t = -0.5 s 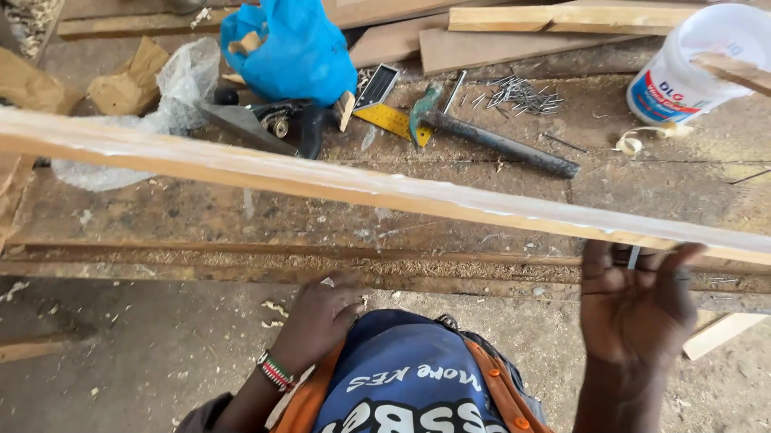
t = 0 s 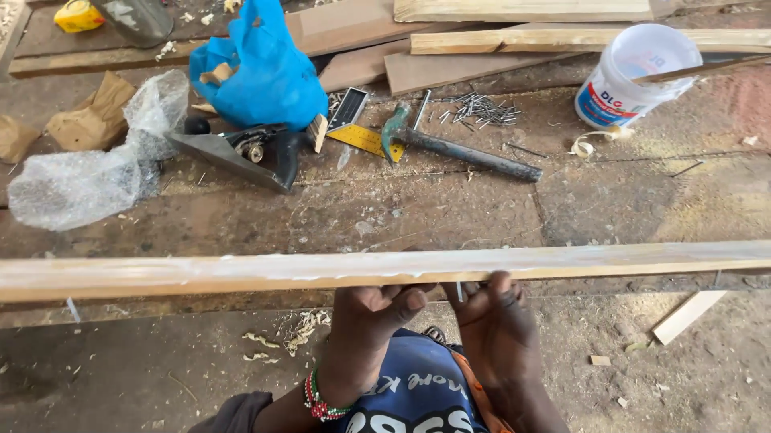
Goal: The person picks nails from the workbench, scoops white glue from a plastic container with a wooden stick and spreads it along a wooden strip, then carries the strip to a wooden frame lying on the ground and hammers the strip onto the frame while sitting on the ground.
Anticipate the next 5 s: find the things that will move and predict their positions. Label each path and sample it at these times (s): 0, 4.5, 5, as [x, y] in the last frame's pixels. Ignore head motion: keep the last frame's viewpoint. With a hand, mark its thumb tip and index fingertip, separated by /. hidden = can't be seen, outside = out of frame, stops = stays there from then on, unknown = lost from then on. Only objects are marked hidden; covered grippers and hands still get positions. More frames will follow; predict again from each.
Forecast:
long moulded wooden strip: [385, 268] outside outside
left hand: [423, 294]/[427, 262] outside outside

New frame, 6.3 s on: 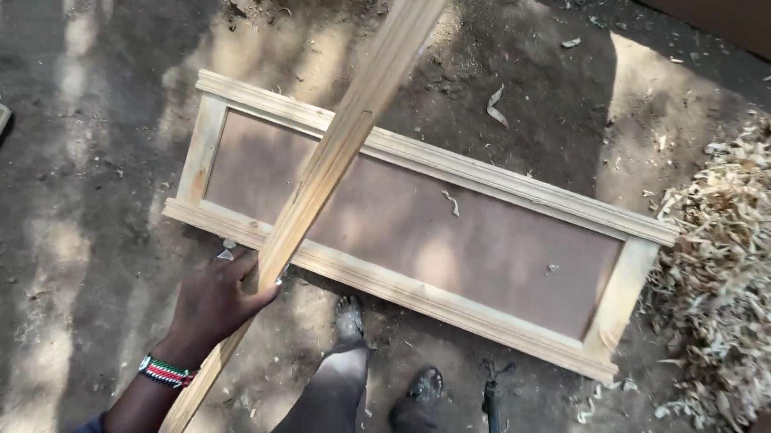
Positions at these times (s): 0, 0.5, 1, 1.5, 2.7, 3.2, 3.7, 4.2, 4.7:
long moulded wooden strip: [301, 210] [378, 210] [378, 254] [400, 256] [429, 246] [441, 228] [436, 200] [435, 194] [452, 197]
green claw hammer: [492, 407] [496, 376] [502, 379] [509, 382] stops
left hand: [273, 290]/[251, 279] [349, 234]/[339, 217] [359, 234]/[360, 220] [372, 230]/[365, 223] [436, 237]/[444, 232] [437, 213]/[443, 209] [422, 188]/[428, 188] [424, 190]/[431, 180] [427, 188]/[435, 180]
right hand: [484, 411]/[493, 409] [496, 312]/[498, 312] [450, 220]/[448, 213] [559, 267]/[559, 258] unknown

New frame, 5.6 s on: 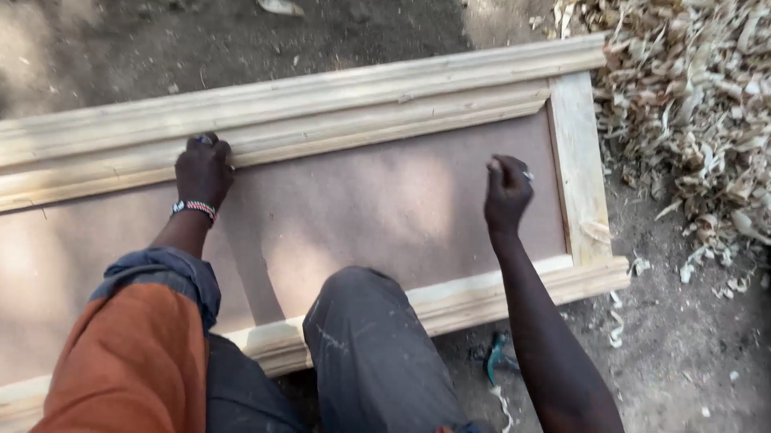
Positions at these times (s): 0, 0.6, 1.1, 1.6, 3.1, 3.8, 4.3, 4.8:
long moulded wooden strip: [241, 153] [294, 152] stops
green claw hammer: [504, 361] [538, 378] [521, 401] [586, 353] [569, 172] [539, 208] [529, 212] [511, 214]
left hand: [224, 170]/[226, 157] [241, 174]/[227, 142] [391, 203]/[390, 181] [433, 140]/[432, 102] [439, 139]/[435, 107] [443, 137]/[415, 82] [437, 150]/[427, 109] [388, 148]/[353, 81]
right hand: [494, 167]/[491, 167] [542, 396]/[544, 376] [518, 411]/[531, 407] [544, 386]/[582, 360] [564, 177]/[570, 164] [540, 217]/[543, 207] [523, 230]/[531, 205] [509, 228]/[521, 204]

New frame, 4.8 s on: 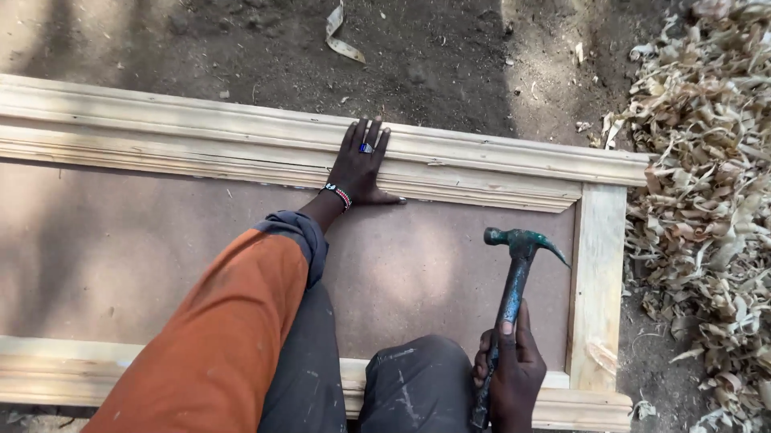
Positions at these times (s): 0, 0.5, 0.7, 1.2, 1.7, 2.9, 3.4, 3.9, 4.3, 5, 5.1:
green claw hammer: [508, 310] [558, 283] [542, 288] [553, 246] [545, 270] [567, 265] [538, 246] [541, 258] [539, 258] [553, 252] [559, 264]
right hand: [504, 323]/[523, 300] [544, 305]/[571, 286] [534, 304]/[555, 286] [546, 259]/[563, 246] [536, 291]/[552, 273] [550, 294]/[554, 279] [533, 272]/[538, 260] [525, 288]/[517, 287] [528, 285]/[542, 267] [537, 285]/[556, 268] [542, 295]/[565, 281]

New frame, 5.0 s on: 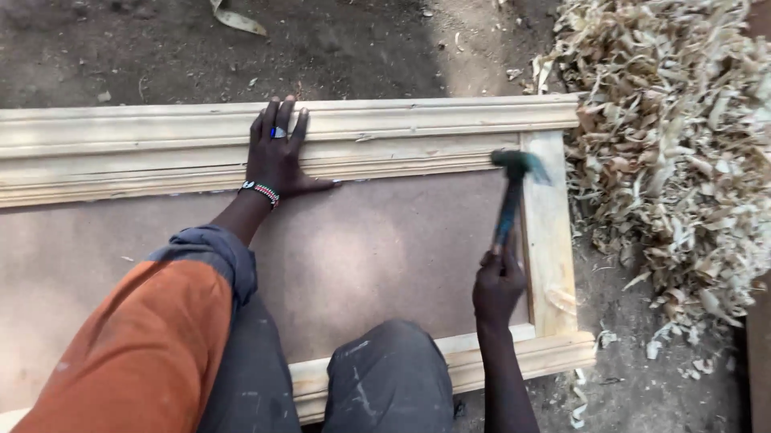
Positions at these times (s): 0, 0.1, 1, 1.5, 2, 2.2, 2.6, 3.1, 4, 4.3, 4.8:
green claw hammer: [507, 214] [515, 226] [505, 231] [506, 235] [545, 214] [551, 199] [527, 194] [536, 191] [583, 195] [525, 208] [445, 204]
right hand: [497, 250]/[513, 229] [502, 261]/[523, 242] [492, 261]/[504, 244] [500, 259]/[511, 238] [540, 235]/[557, 213] [545, 221]/[557, 197] [522, 216]/[525, 199] [530, 219]/[539, 200] [554, 228]/[580, 213] [522, 232]/[530, 214] [446, 237]/[454, 204]

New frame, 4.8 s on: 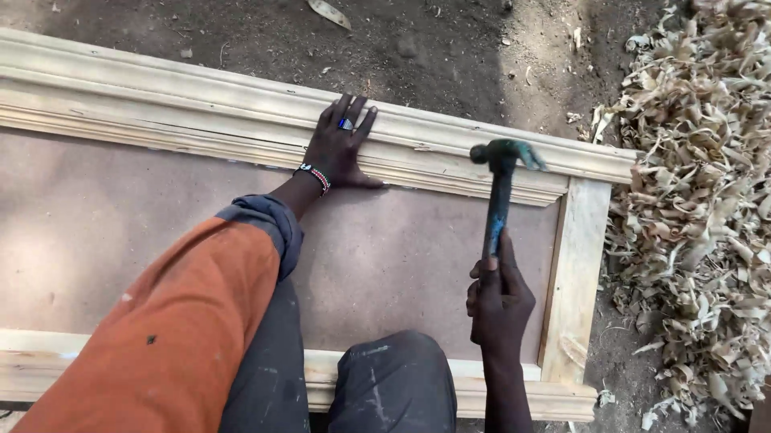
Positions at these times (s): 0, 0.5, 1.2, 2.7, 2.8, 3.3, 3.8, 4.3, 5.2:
green claw hammer: [495, 229] [503, 219] [478, 231] [468, 268] [471, 269] [470, 279] [478, 285] [471, 290] [388, 227]
left hand: [384, 184]/[375, 108] [388, 186]/[375, 111] [384, 186]/[377, 110] [386, 186]/[375, 109] [389, 185]/[377, 107] [388, 187]/[378, 110] [380, 195]/[375, 114] [282, 172]/[251, 87] [282, 170]/[252, 91]
right hand: [490, 260]/[504, 230] [500, 249]/[514, 215] [477, 261]/[484, 238] [458, 288]/[476, 268] [460, 294]/[479, 277] [460, 299]/[476, 282] [465, 300]/[487, 288] [466, 302]/[488, 289] [386, 264]/[394, 236]

